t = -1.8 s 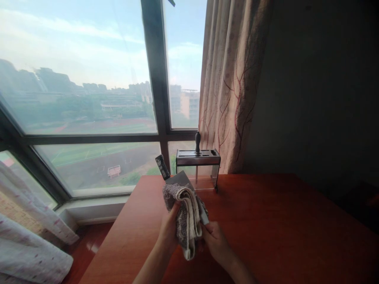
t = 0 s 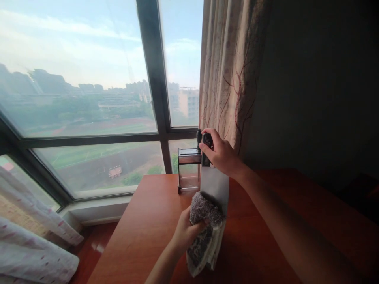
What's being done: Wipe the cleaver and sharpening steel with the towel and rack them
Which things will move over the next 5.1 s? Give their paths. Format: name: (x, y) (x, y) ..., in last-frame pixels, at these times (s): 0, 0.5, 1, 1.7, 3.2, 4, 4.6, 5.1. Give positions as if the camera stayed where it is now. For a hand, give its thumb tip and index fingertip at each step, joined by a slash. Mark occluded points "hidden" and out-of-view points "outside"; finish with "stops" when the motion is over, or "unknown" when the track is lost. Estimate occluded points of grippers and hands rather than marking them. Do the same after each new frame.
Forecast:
cleaver with black handle: (214, 181) (200, 192) (203, 134) (188, 132) (185, 137) (187, 165) stops
folded gray and cream towel: (207, 229) (202, 224) (201, 224) (196, 220) stops
left hand: (208, 220)/(206, 213) (203, 213)/(200, 205) (201, 209)/(199, 205) (190, 201)/(190, 201) stops
right hand: (201, 145)/(200, 135) (188, 165)/(189, 153) (198, 89)/(199, 77) (179, 97)/(176, 82) (174, 106)/(173, 92) (180, 137)/(182, 127) (180, 143)/(181, 134) (180, 140)/(181, 132)

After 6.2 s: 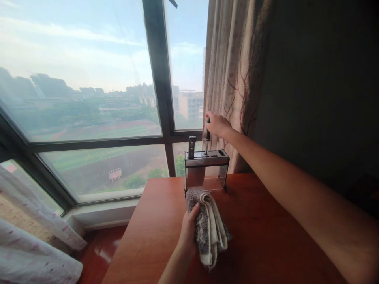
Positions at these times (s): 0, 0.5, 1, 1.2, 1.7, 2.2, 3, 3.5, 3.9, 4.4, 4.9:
folded gray and cream towel: (208, 225) (207, 223) (196, 218) (191, 215) (185, 208) (172, 208) (178, 208) (179, 208) (164, 209) (188, 208) (187, 207)
sharpening steel with black handle: (207, 144) (213, 126) (221, 166) (211, 186) (196, 210) (189, 217) (191, 216) (190, 216) (185, 223) (190, 212) (192, 211)
right hand: (208, 125)/(206, 117) (217, 93)/(216, 85) (254, 160)/(263, 152) (243, 187)/(250, 182) (219, 211)/(218, 224) (211, 221)/(215, 234) (212, 217)/(215, 233) (211, 217)/(214, 234) (209, 224)/(210, 242) (210, 219)/(212, 233) (212, 222)/(206, 215)

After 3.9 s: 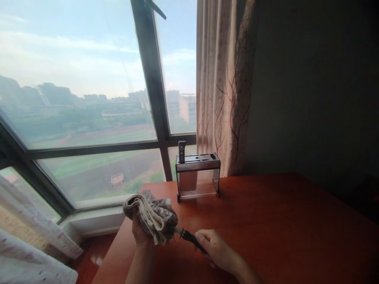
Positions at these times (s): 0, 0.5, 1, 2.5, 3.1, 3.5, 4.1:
folded gray and cream towel: (153, 216) (176, 214) (176, 214) (188, 221) (186, 221) (187, 220) (177, 218)
sharpening steel with black handle: (175, 230) (181, 219) (183, 218) (186, 212) (184, 212) (185, 211) (184, 216)
left hand: (138, 208)/(143, 197) (169, 204)/(177, 203) (172, 204)/(171, 202) (188, 211)/(186, 205) (188, 212)/(185, 207) (188, 212)/(184, 207) (174, 209)/(174, 205)
right hand: (196, 231)/(198, 250) (198, 225)/(200, 240) (201, 229)/(195, 221) (203, 227)/(198, 219) (202, 228)/(196, 220) (201, 224)/(197, 223) (202, 233)/(198, 221)

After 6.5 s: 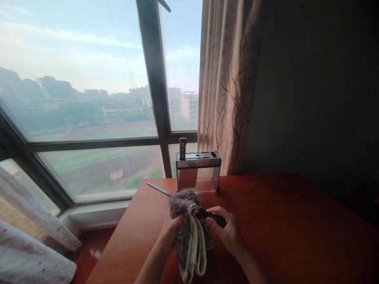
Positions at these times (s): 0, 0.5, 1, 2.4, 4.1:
folded gray and cream towel: (189, 229) (177, 220) (189, 228) (184, 222) hidden
sharpening steel with black handle: (190, 207) (196, 206) (192, 207) (182, 208) (184, 207)
left hand: (187, 214)/(183, 202) (173, 204)/(175, 202) (186, 216)/(183, 205) (184, 207)/(184, 204) unknown
right hand: (208, 218)/(207, 215) (218, 212)/(213, 211) (217, 211)/(210, 213) (204, 225)/(199, 213) (202, 222)/(198, 214)

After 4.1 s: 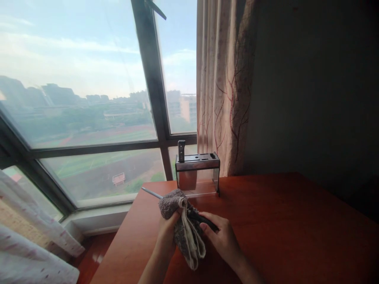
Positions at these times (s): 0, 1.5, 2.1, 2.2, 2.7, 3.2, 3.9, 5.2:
folded gray and cream towel: hidden (190, 225) (169, 217) (166, 215) (191, 227) (170, 218) (167, 235) hidden
sharpening steel with black handle: (184, 210) (190, 211) (196, 210) (197, 210) (190, 209) (200, 211) (216, 211) (205, 209)
right hand: (202, 224)/(198, 217) (211, 216)/(205, 221) (226, 206)/(219, 225) (228, 205)/(220, 224) (217, 212)/(215, 227) (224, 211)/(229, 225) (244, 197)/(243, 208) (233, 201)/(229, 211)

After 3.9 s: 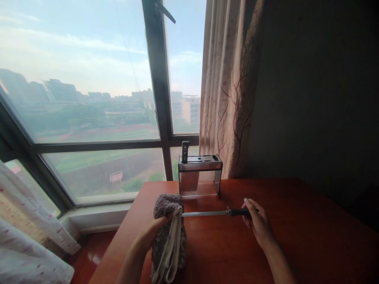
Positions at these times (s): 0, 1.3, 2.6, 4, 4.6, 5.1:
folded gray and cream towel: (169, 235) hidden (179, 220) (189, 226) stops
sharpening steel with black handle: (217, 213) (207, 210) (189, 209) (191, 208) (190, 210) (188, 212)
right hand: (246, 200)/(244, 211) (235, 204)/(230, 213) (209, 226)/(206, 215) (208, 224)/(203, 216) (210, 217)/(205, 233) (202, 229)/(199, 219)

